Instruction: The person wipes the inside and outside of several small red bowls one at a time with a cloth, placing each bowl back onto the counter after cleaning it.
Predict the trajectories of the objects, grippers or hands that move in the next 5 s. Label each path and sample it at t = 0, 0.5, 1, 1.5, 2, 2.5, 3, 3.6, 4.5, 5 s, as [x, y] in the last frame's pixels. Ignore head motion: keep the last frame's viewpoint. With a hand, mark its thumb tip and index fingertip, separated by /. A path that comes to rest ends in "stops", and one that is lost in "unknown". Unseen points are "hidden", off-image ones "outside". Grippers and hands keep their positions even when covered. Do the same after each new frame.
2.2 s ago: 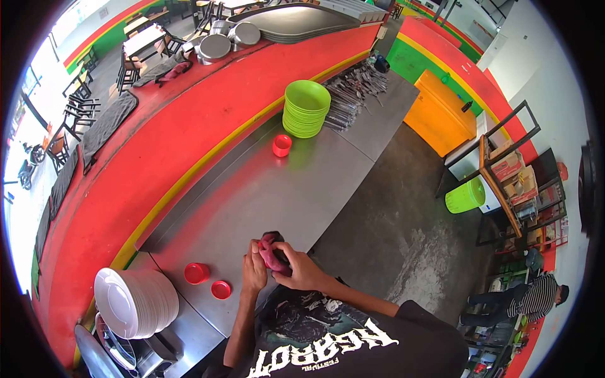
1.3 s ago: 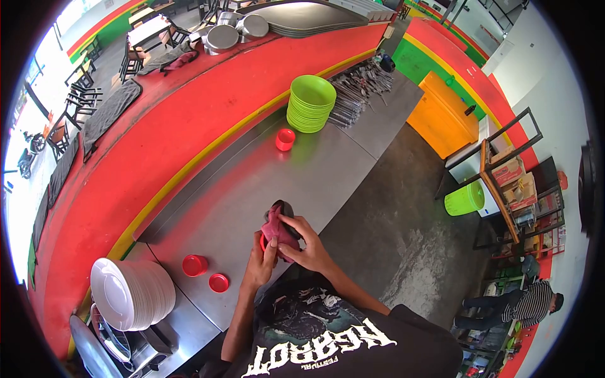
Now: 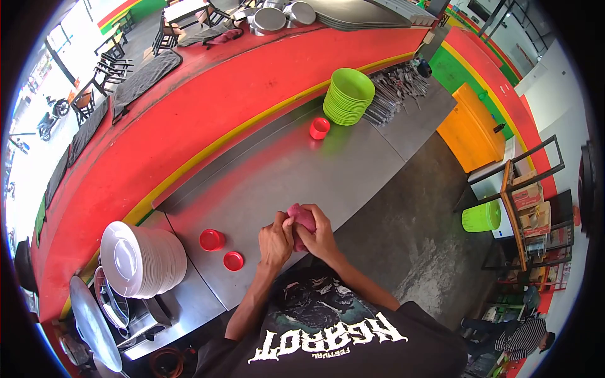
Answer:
pink and grey cloth: [302, 223] [302, 221] [304, 214] [298, 220] [298, 222] [290, 223] [325, 212] [354, 169] [341, 132] [360, 158]
small red bowl: hidden hidden [290, 216] hidden hidden hidden [292, 211] [324, 167] [320, 126] [321, 126]
left hand: [290, 216]/[286, 222] [290, 217]/[284, 224] [282, 211]/[283, 220] [286, 216]/[283, 225] [284, 217]/[280, 227] [267, 217]/[271, 224] [274, 195]/[294, 216] [321, 156]/[323, 164] [322, 123]/[301, 119] [312, 183]/[296, 182]
right hand: [297, 223]/[302, 208] [296, 223]/[298, 209] [295, 215]/[300, 205] [293, 220]/[294, 205] [292, 221]/[293, 211] [282, 225]/[284, 212] [334, 206]/[327, 191] [350, 168]/[341, 153] [335, 127]/[332, 119] [358, 158]/[346, 145]

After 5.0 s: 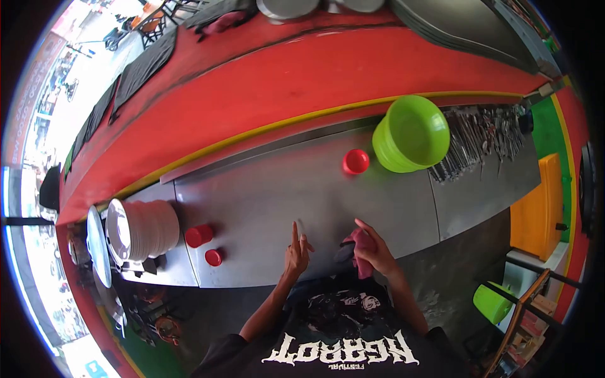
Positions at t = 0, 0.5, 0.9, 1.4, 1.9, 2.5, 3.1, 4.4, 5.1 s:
pink and grey cloth: [360, 250] [245, 263] [220, 278] [217, 280] [217, 276] [180, 286] [201, 295] [178, 296] [199, 340]
left hand: [304, 236]/[292, 221] [206, 261]/[201, 258] [203, 263]/[203, 258] [203, 265]/[201, 256] [197, 271]/[197, 271] [173, 265]/[188, 260] [170, 280]/[177, 276] [178, 269]/[192, 265] [200, 311]/[215, 316]
right hand: [355, 252]/[358, 222] [235, 260]/[243, 245] [209, 276]/[214, 258] [207, 277]/[213, 259] [208, 273]/[214, 262] [177, 286]/[177, 275] [186, 277]/[189, 275] [177, 299]/[176, 290] [203, 346]/[195, 342]

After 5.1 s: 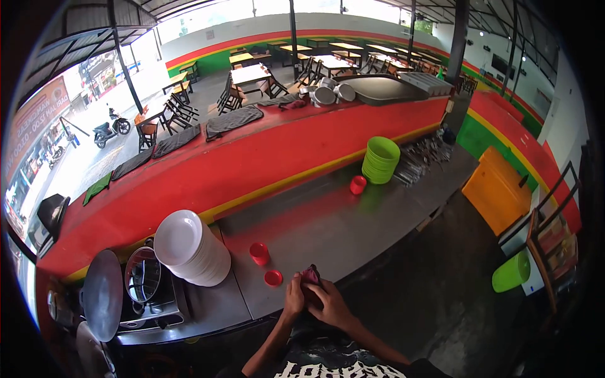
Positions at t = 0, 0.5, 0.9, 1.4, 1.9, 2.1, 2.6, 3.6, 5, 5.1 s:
pink and grey cloth: [311, 282] [291, 350] [282, 363] [238, 373] [222, 369] [221, 368] [229, 362] [236, 369] [242, 375] [242, 371]
small red bowl: hidden [275, 340] [274, 360] [227, 364] [209, 366] [212, 366] [224, 372] [232, 377] [231, 361] [235, 358]
left hand: [295, 275]/[308, 281] [268, 335]/[286, 332] [264, 348]/[275, 350] [211, 350]/[225, 361] [203, 349]/[214, 363] [203, 348]/[216, 361] [222, 352]/[223, 365] [230, 356]/[243, 365] [233, 363]/[241, 351] [232, 358]/[243, 350]
right hand: [309, 304]/[308, 282] [300, 370]/[296, 343] [275, 377]/[278, 358] [238, 375]/[237, 360] [220, 362]/[219, 361] [221, 359]/[219, 359] [231, 354]/[227, 355] [237, 362]/[235, 365] [236, 371]/[238, 362] [236, 366]/[240, 357]

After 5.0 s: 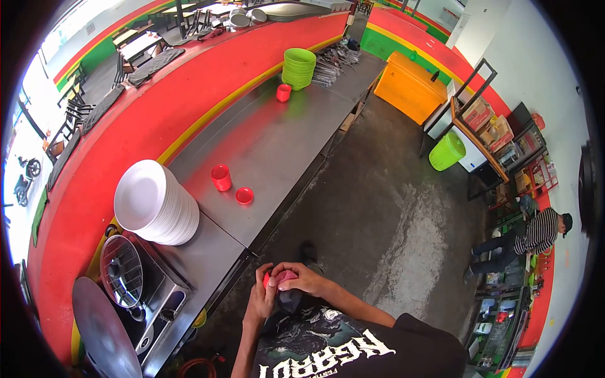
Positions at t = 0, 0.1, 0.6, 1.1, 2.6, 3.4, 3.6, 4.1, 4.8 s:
pink and grey cloth: [287, 288] [284, 285] [290, 261] [352, 190] [300, 95] [292, 95] [291, 91] [293, 93] [309, 115]
small red bowl: [268, 280] [269, 275] [277, 261] [318, 187] [291, 90] [283, 91] stops
left hand: [273, 278]/[268, 265] [268, 273]/[268, 263] [281, 255]/[278, 250] [318, 173]/[320, 172] [288, 83]/[284, 81] [282, 82]/[278, 79] [283, 82]/[279, 78] [285, 82]/[279, 81] [288, 130]/[280, 137]
right hand: [280, 288]/[274, 278] [276, 282]/[272, 272] [282, 264]/[280, 250] [351, 178]/[340, 171] [297, 86]/[297, 90] [290, 85]/[292, 87] [288, 84]/[291, 77] [289, 84]/[291, 80] [308, 128]/[304, 113]

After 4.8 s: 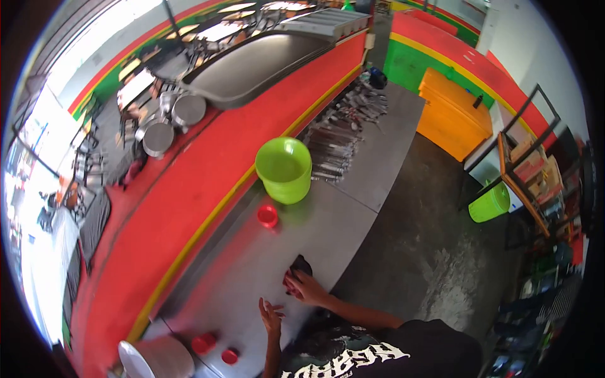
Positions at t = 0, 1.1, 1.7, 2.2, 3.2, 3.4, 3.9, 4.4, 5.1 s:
pink and grey cloth: [297, 275] [284, 319] [243, 366] [239, 371] outside outside outside outside outside
small red bowl: [230, 356] [230, 356] [230, 357] [230, 360] [243, 375] [248, 377] outside hidden hidden
left hand: [267, 301]/[262, 297] [240, 366]/[217, 364] [228, 367]/[219, 361] [226, 368]/[223, 367] outside/[233, 377] outside/[243, 376] outside/[237, 375] outside outside
right hand: [295, 294]/[288, 276] [283, 329]/[278, 315] [240, 368]/[234, 355] [238, 373]/[232, 361] [242, 376]/[243, 370] outside/[245, 372] outside outside outside

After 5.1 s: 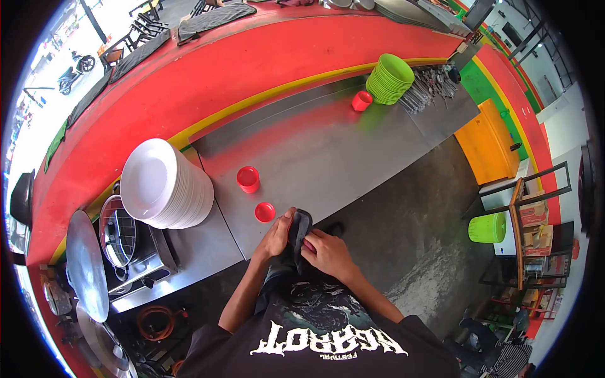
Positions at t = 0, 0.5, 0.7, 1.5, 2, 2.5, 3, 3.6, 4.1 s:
pink and grey cloth: [301, 236] [304, 254] [303, 249] [323, 252] [330, 223] [331, 225] [330, 246] [328, 244] [328, 239]
small red bowl: hidden [303, 221] [302, 219] [318, 224] [313, 221] [305, 222] [319, 234] [320, 228] [320, 225]
left hand: [285, 211]/[300, 220] [294, 219]/[308, 223] [296, 218]/[305, 217] [327, 226]/[322, 216] [306, 206]/[318, 212] [292, 206]/[319, 207] [303, 214]/[307, 238] [310, 209]/[318, 234] [302, 209]/[311, 233]
right hand: [304, 249]/[306, 242] [306, 231]/[300, 238] [311, 223]/[300, 227] [326, 222]/[318, 231] [339, 215]/[339, 215] [322, 244]/[327, 227] [330, 243]/[331, 241] [335, 235]/[327, 230] [337, 222]/[328, 221]

